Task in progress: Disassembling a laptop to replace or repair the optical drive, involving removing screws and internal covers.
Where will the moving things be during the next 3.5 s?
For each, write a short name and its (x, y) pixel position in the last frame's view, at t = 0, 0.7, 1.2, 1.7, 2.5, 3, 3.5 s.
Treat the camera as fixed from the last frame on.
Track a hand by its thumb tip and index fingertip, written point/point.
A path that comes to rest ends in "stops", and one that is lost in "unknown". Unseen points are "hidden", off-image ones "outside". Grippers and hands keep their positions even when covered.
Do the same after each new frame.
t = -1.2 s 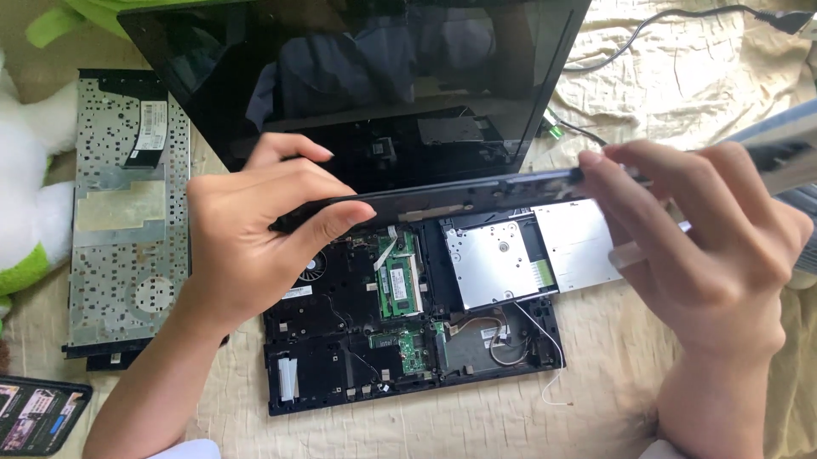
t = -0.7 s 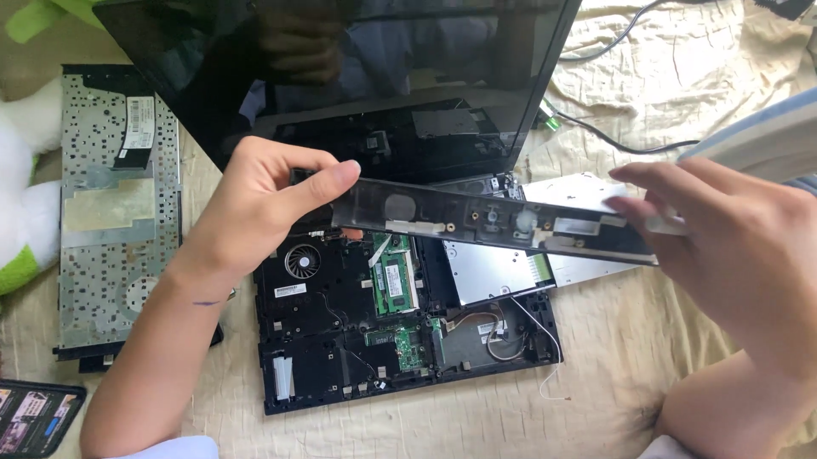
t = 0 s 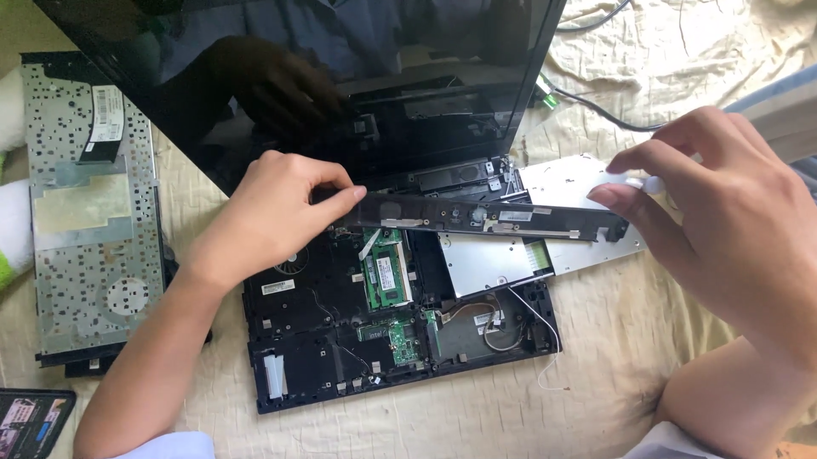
long black plastic cover strip: (479, 215) (470, 224) (466, 225) (465, 229) stops
small white-handled screwdriver: (648, 185) (620, 190) (509, 219) hidden hidden (522, 211) hidden
left hand: (354, 195)/(350, 200) (366, 220)/(352, 200) (400, 252)/(414, 205) (394, 248)/(399, 210) (405, 254)/(407, 217) (405, 260)/(404, 221) (403, 262)/(402, 229)
right hand: (605, 187)/(624, 167) (582, 200)/(608, 190) (516, 233)/(532, 227) (511, 229)/(524, 220) (506, 195)/(540, 207) (521, 219)/(529, 200) (505, 215)/(516, 191)

